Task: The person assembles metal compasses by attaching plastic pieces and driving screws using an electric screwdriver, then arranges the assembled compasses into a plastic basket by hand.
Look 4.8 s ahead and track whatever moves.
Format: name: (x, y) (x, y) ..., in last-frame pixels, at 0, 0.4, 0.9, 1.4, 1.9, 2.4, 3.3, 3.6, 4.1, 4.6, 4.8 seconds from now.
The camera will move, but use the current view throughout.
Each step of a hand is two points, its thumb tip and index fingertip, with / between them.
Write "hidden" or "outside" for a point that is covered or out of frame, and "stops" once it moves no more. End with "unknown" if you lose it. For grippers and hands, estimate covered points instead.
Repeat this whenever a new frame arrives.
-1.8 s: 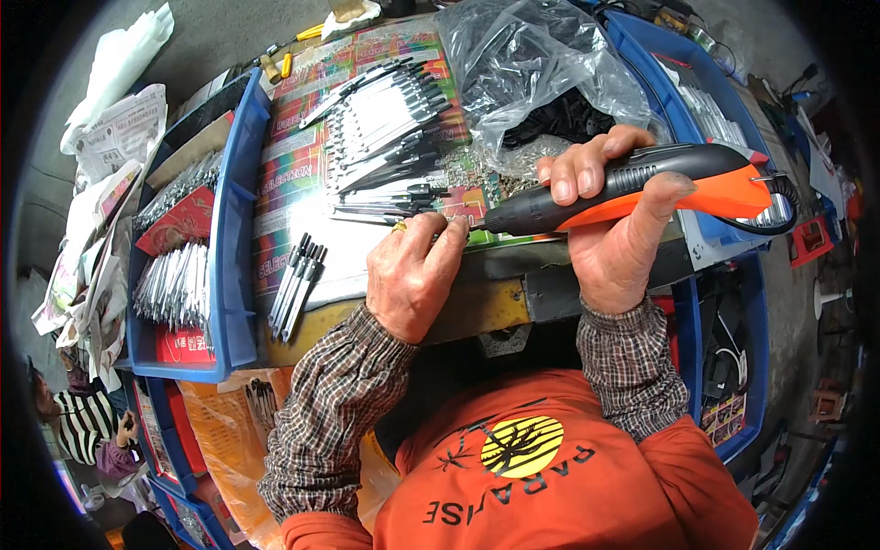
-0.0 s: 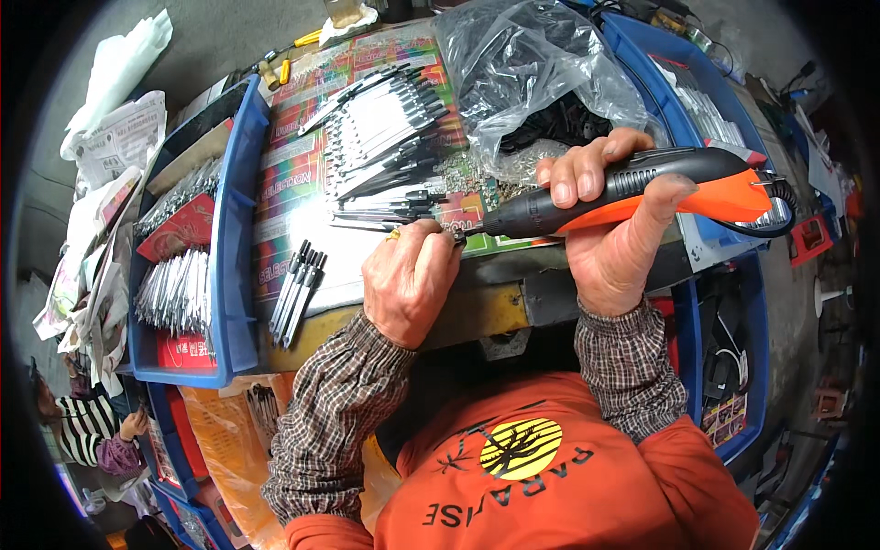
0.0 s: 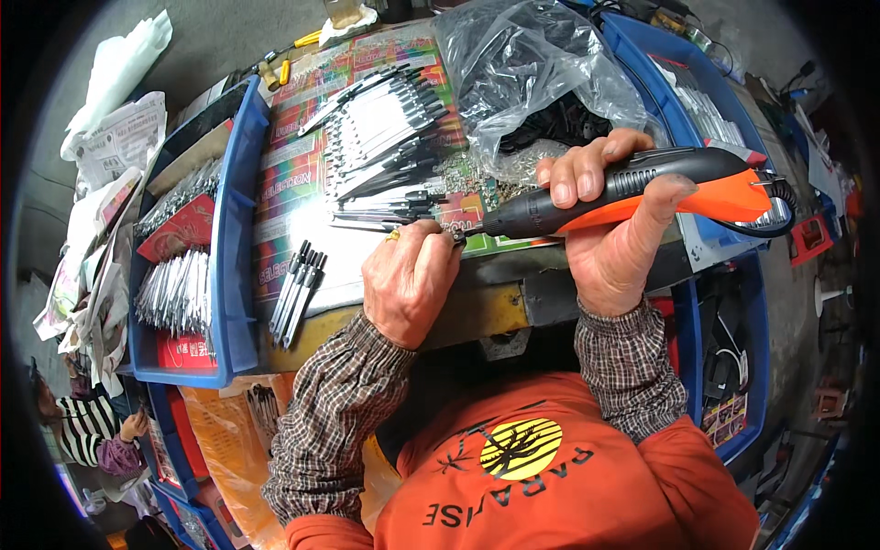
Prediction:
black and orange electric screwdriver: (635, 191) (640, 191) (649, 209) (636, 277) (604, 321) hidden hidden hidden hidden (573, 329) (569, 335)
metal compass with black plastic head: (457, 236) (461, 238) (440, 239) (418, 331) (436, 353) (449, 348) (452, 346) (451, 347) (451, 346) (451, 341) (452, 338)
left hand: (448, 249)/(447, 240) (452, 245)/(452, 229) (435, 250)/(434, 237) (421, 338)/(426, 326) (439, 361)/(440, 346) (450, 344)/(454, 342) (455, 350)/(459, 345) (452, 352)/(457, 343) (455, 349)/(459, 344) (452, 341)/(458, 340) (453, 340)/(458, 341)
right hand: (709, 199)/(610, 152) (713, 203)/(615, 152) (726, 219)/(638, 165) (725, 329)/(600, 227) (676, 391)/(552, 271) unknown

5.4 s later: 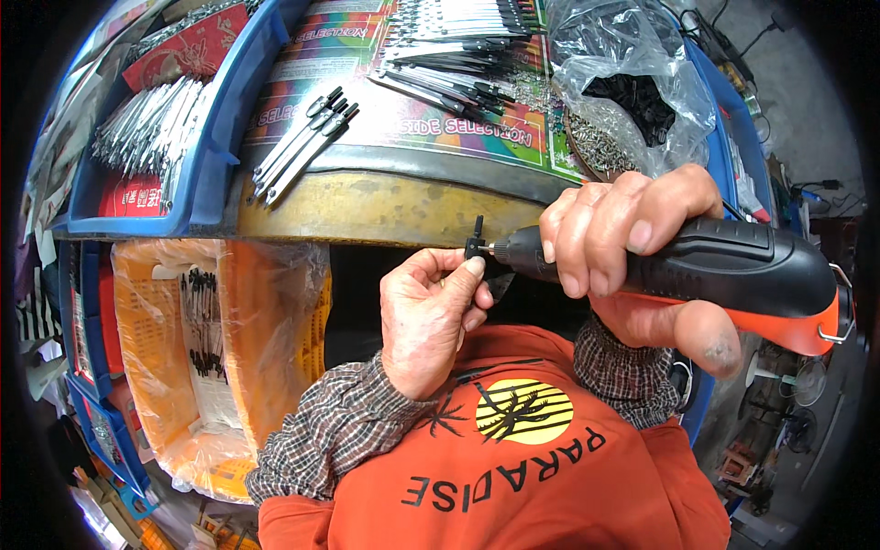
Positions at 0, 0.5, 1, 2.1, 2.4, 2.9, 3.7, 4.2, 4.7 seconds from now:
black and orange electric screwdriver: (685, 268) (683, 267) (689, 269) (681, 268) (685, 272) (678, 262) (707, 302) (606, 277) (516, 286)
metal compass with black plastic head: (473, 254) (475, 254) (477, 253) (476, 251) (475, 252) (476, 251) (474, 252) (461, 259) (442, 254)
left hand: (476, 257)/(478, 261) (481, 259)/(479, 261) (482, 258)/(483, 262) (480, 255)/(481, 258) (481, 259)/(480, 264) (482, 255)/(482, 262) (479, 257)/(481, 260) (459, 274)/(461, 264) (446, 267)/(448, 256)
right hand: (729, 414)/(644, 237) (691, 353)/(536, 116) (677, 421)/(597, 250) (697, 413)/(616, 253) (691, 366)/(592, 204) (681, 456)/(591, 229) (638, 420)/(593, 256) (497, 304)/(515, 279) (462, 317)/(466, 276)

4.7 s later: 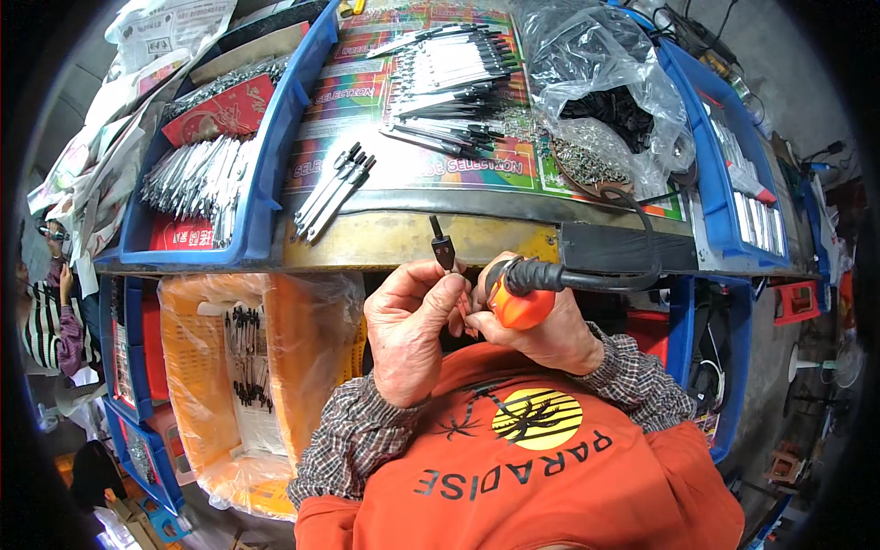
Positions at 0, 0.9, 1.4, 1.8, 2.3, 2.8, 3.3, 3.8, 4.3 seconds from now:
black and orange electric screwdriver: (520, 294) (532, 273) (560, 239) (566, 232) (573, 232) (559, 224) (564, 220) (559, 212) (562, 208)
metal compass with black plastic head: (451, 271) (446, 277) (330, 172) hidden hidden hidden hidden hidden hidden
bunch of metal compasses with black heads: (333, 192) (333, 192) (333, 192) (341, 171) (377, 161) (265, 266) (196, 358) (281, 396) (292, 392)
left hand: (454, 280)/(456, 273) (449, 284)/(449, 272) (332, 191)/(322, 157) (363, 185)/(334, 179) (385, 162)/(368, 154) (386, 161)/(381, 163) (235, 324)/(227, 315) (278, 394)/(281, 395) (291, 389)/(296, 383)
right hand: (476, 325)/(475, 290) (478, 315)/(484, 284) (500, 285)/(514, 260) (507, 268)/(519, 249) (529, 254)/(537, 231) (516, 248)/(524, 225) (525, 241)/(530, 221) (522, 237)/(530, 218) (529, 230)/(539, 210)

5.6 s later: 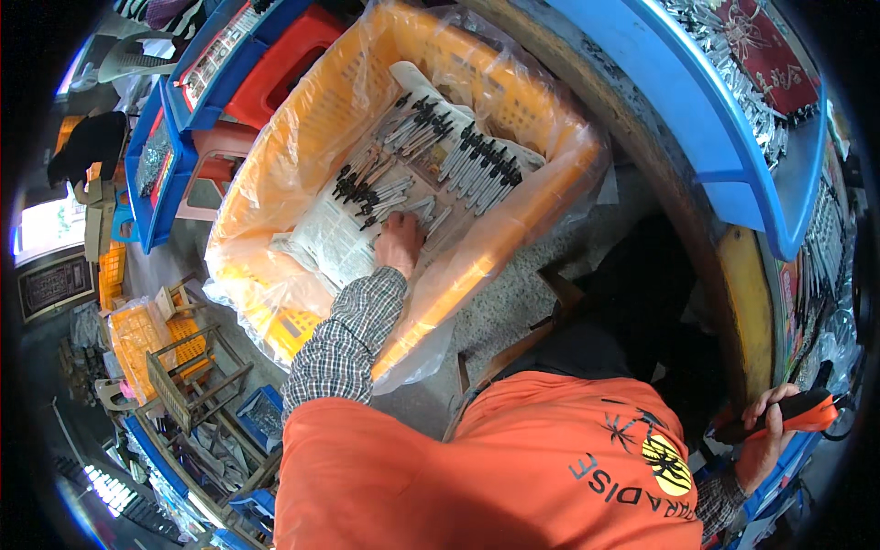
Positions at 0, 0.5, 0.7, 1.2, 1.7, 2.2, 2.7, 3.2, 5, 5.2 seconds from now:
black and orange electric screwdriver: (787, 415) (792, 397) (795, 395) stops
left hand: (419, 231)/(414, 220) (413, 198)/(409, 189) (414, 164)/(412, 157) (413, 163)/(413, 157) (400, 159)/(400, 153) (425, 160)/(425, 153) (433, 156)/(438, 148) (440, 157)/(444, 148) (441, 136)/(447, 130) (441, 138)/(446, 130)
right hand: (772, 404)/(777, 392) (782, 393)/(782, 382) (790, 395)/(785, 385) (794, 392)/(787, 383) stops

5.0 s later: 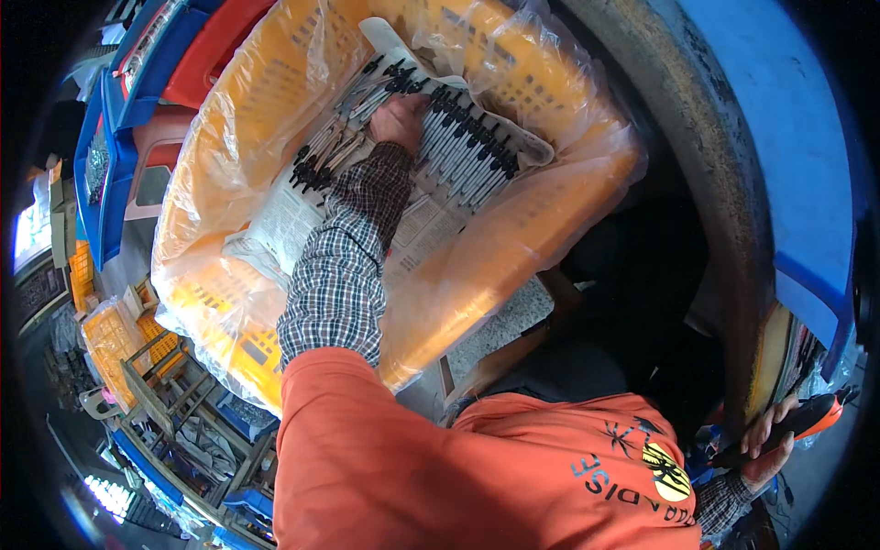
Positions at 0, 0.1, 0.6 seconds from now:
left hand: (419, 105)/(427, 97) (419, 107)/(426, 98) (407, 113)/(409, 102)

